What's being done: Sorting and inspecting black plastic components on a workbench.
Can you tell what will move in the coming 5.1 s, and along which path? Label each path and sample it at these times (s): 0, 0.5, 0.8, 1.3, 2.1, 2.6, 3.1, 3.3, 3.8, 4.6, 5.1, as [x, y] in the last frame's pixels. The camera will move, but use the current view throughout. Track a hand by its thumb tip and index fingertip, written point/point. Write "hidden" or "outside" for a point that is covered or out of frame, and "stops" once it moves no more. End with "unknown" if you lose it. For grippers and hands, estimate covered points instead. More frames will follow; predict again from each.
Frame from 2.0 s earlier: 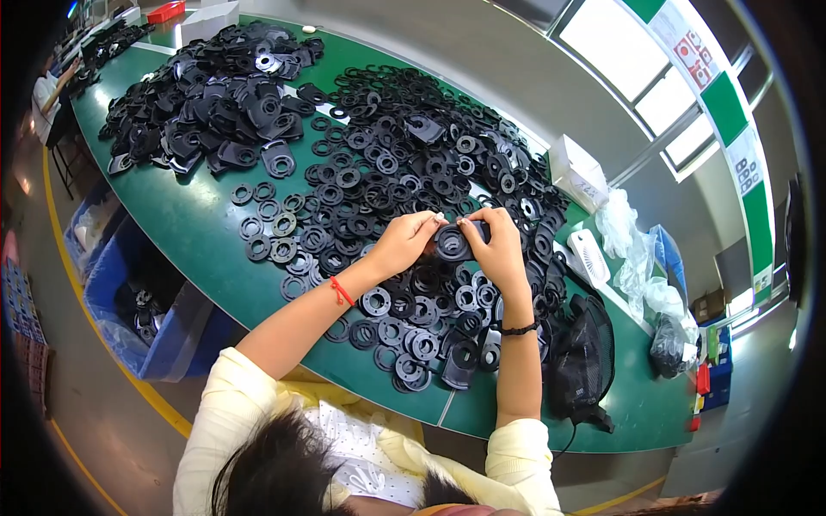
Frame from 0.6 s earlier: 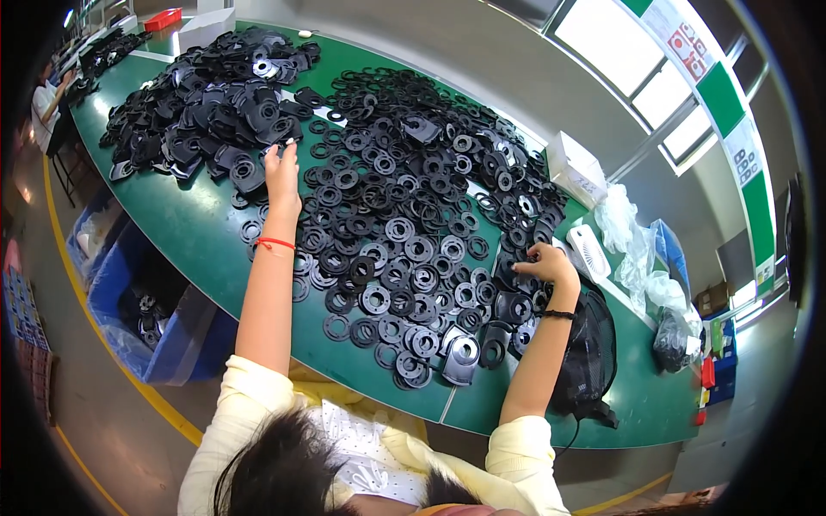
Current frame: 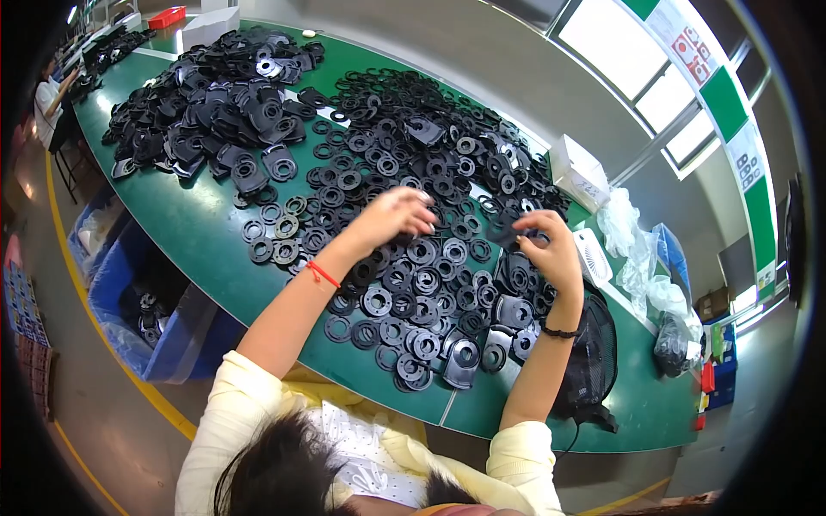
black plastic plate with round hole: [508, 235] [391, 185] [388, 184] [420, 232] [402, 206] [411, 222] [414, 229] [417, 236] [423, 230] [434, 252] [434, 259]
black plastic ring: hidden [430, 252] [429, 249] [430, 220] [402, 196] [413, 211] hidden hidden hidden hidden hidden
thin black plastic ring: hidden hidden hidden hidden [458, 228] [475, 207] [447, 219] [442, 219] [443, 217] [439, 239] [440, 242]
left hand: [418, 201]/[427, 201] [381, 175]/[387, 176] [401, 176]/[383, 174] [423, 201]/[435, 212] [397, 191]/[405, 190] [408, 202]/[413, 201] [414, 202]/[423, 206] [424, 210]/[430, 217] [431, 217]/[436, 205] [436, 236]/[439, 219] [441, 246]/[446, 225]
right hand: [524, 240]/[520, 228] [424, 264]/[426, 234] [432, 255]/[440, 243] [440, 224]/[439, 213] [463, 221]/[468, 220] [471, 213]/[475, 213] [466, 225]/[463, 216] [462, 226]/[458, 215] [460, 220]/[460, 209] [454, 229]/[449, 219] [447, 230]/[448, 228]

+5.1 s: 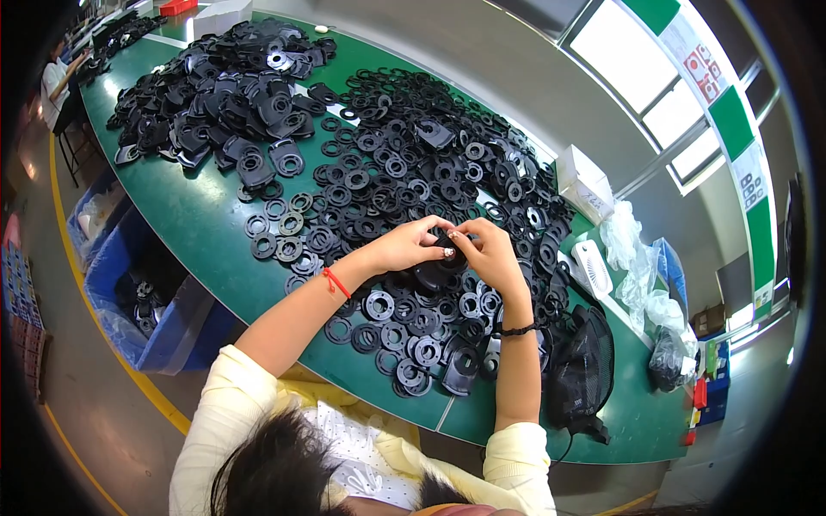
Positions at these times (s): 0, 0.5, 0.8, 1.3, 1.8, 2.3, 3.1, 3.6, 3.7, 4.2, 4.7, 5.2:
black plastic plate with round hole: [440, 264] [441, 256] [440, 256] [440, 256] [436, 244] [441, 241] [439, 236] [435, 243] [441, 248] [454, 217] [449, 230] [461, 212]
thin black plastic ring: [447, 247] [448, 250] [447, 249] [446, 250] [444, 236] [445, 232] [448, 225] [448, 238] [448, 241] [461, 218] hidden hidden
left hand: [448, 251]/[454, 231] [443, 232]/[440, 235] [442, 230]/[439, 232] [442, 230]/[438, 233] [431, 215]/[432, 224] [439, 216]/[445, 225] [432, 211]/[439, 214] [434, 217]/[435, 217] [441, 224]/[445, 225] [439, 204]/[438, 208] [446, 227]/[448, 216] [440, 209]/[445, 204]
right hand: [455, 236]/[456, 234] [458, 229]/[460, 236] [456, 229]/[459, 234] [455, 230]/[456, 239] [439, 247]/[450, 219] [453, 232]/[458, 226] [450, 239]/[457, 216] [446, 232]/[456, 212] [459, 224]/[463, 214] [479, 213]/[471, 220] [460, 226]/[462, 229] [469, 215]/[473, 225]

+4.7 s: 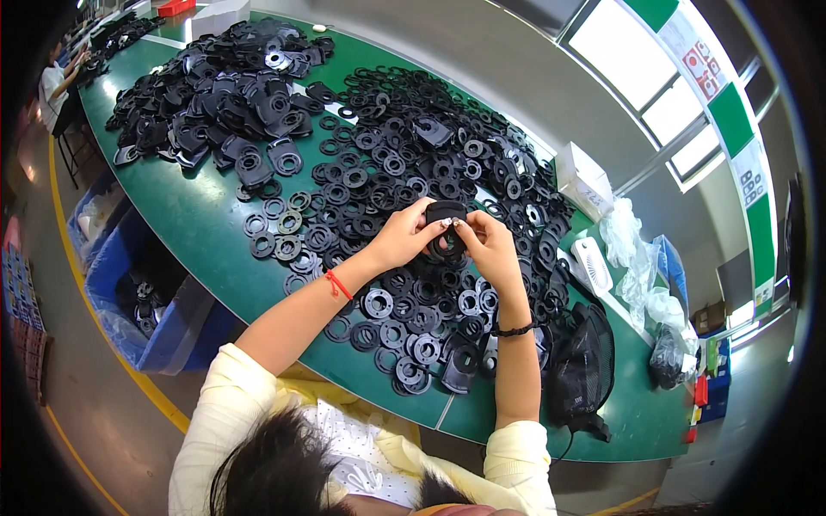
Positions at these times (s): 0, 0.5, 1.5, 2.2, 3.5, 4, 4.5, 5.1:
black plastic plate with round hole: [447, 227] [459, 209] [304, 112] [279, 130] stops
black plastic plate with round hole: hidden hidden hidden hidden [476, 255] [435, 222] [416, 196] [426, 213]
black plastic ring: hidden hidden hidden [462, 252] hidden [448, 226] [424, 192] [429, 205]
left hand: [444, 225]/[446, 213] [437, 206]/[443, 202] [318, 127]/[304, 126] [401, 195]/[405, 183] [445, 250]/[451, 219] [439, 235]/[434, 214] [420, 199]/[412, 187] [426, 208]/[421, 198]
right hand: [457, 224]/[460, 226] [467, 212]/[471, 222] [498, 211]/[502, 198] [467, 257]/[477, 251] [493, 263]/[494, 247] [468, 236]/[468, 219] [469, 247]/[459, 231] [474, 235]/[489, 240]

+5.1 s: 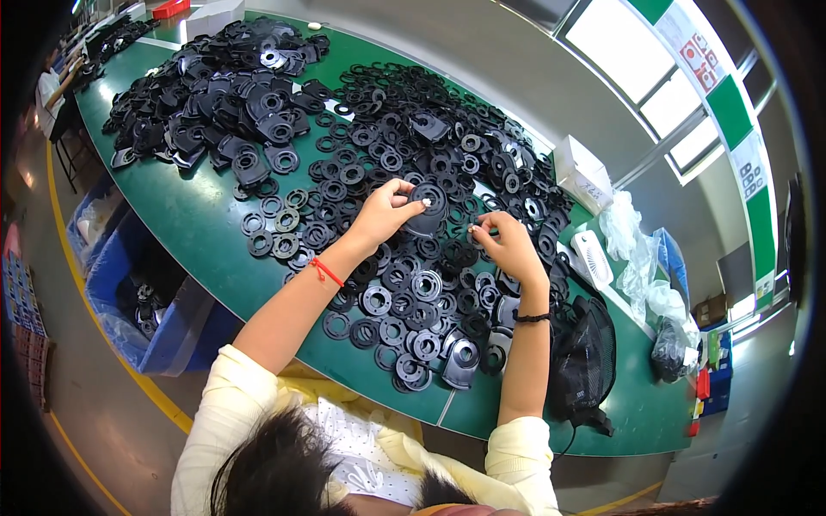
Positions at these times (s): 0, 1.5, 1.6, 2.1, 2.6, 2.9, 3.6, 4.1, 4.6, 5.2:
black plastic plate with round hole: [425, 209] [442, 257] [443, 255] [439, 209] [449, 206] [453, 222] [462, 202] [441, 190] [268, 133] [261, 140]
thin black plastic ring: [475, 233] [455, 244] [456, 244] [454, 212] hidden hidden hidden hidden hidden hidden
left hand: [424, 203]/[419, 193] [446, 232]/[455, 226] [446, 233]/[453, 230] [438, 195]/[441, 197] [442, 209]/[442, 198] [447, 224]/[446, 207] [438, 199]/[445, 209] [419, 188]/[423, 200] [299, 136]/[309, 140] [403, 179]/[408, 182]
right hand: [473, 230]/[488, 234] [465, 225]/[466, 227] [465, 224]/[467, 227] [475, 208]/[479, 205] [464, 217]/[468, 213] [460, 217]/[466, 230] [465, 208]/[465, 203] [453, 218]/[457, 215] [495, 208]/[498, 202] [466, 246]/[468, 238]

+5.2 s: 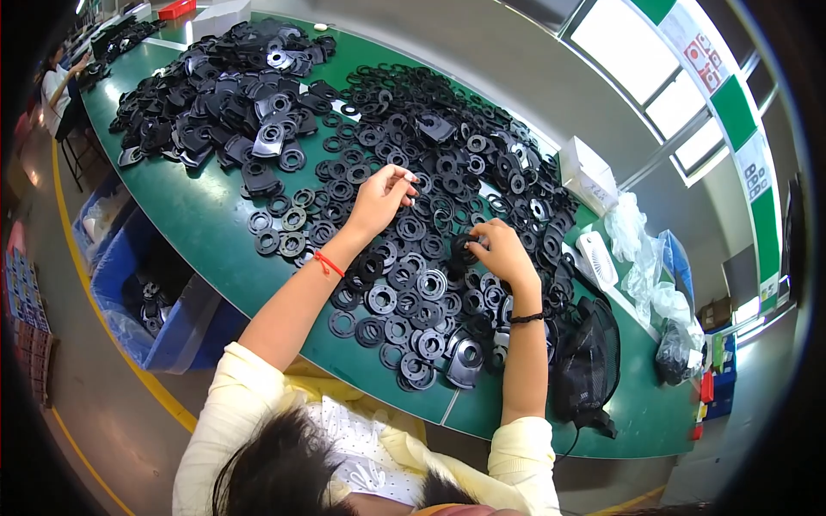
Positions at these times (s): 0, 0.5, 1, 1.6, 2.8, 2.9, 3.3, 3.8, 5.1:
black plastic plate with round hole: hidden [517, 270] [512, 271] [472, 244] [455, 255] [454, 253] [453, 249] [451, 260] [450, 210]
black plastic ring: [466, 248] hidden hidden [482, 229] [452, 244] [452, 243] hidden hidden hidden
thin black plastic ring: hidden hidden hidden hidden [479, 225] [481, 224] [462, 236] [462, 238] hidden
left hand: [409, 178]/[414, 181] [454, 245]/[455, 242] [449, 241]/[451, 240] [469, 247]/[477, 227] [452, 227]/[458, 237] [452, 228]/[458, 237] [444, 217]/[450, 222] [452, 234]/[455, 220] [444, 203]/[447, 202]
right hand: [471, 246]/[474, 238] [523, 264]/[521, 255] [516, 265]/[524, 256] [485, 224]/[482, 216] [484, 229]/[483, 218] [489, 228]/[489, 215] [481, 228]/[476, 219] [470, 224]/[465, 219] [480, 209]/[476, 214]

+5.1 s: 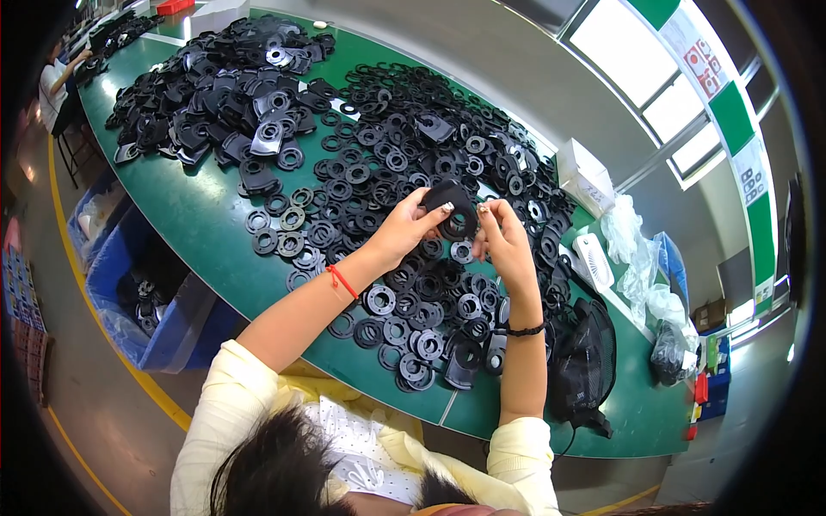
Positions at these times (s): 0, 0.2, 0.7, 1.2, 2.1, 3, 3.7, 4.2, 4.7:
black plastic plate with round hole: [450, 212] [457, 221] [451, 221] [470, 207] [460, 230] [441, 263] [442, 229] [442, 231] [440, 237]
left hand: [445, 205]/[447, 203] [455, 217]/[458, 204] [450, 215]/[447, 204] [444, 205]/[448, 213] [442, 205]/[443, 214] [452, 226]/[443, 233] [443, 198]/[447, 212] [444, 197]/[447, 214] [451, 206]/[448, 222]
right hand: [480, 211]/[477, 216] [476, 217]/[474, 220] [468, 219]/[473, 228] [479, 212]/[494, 190] [478, 212]/[481, 217] [456, 241]/[463, 238] [457, 227]/[462, 222] stops

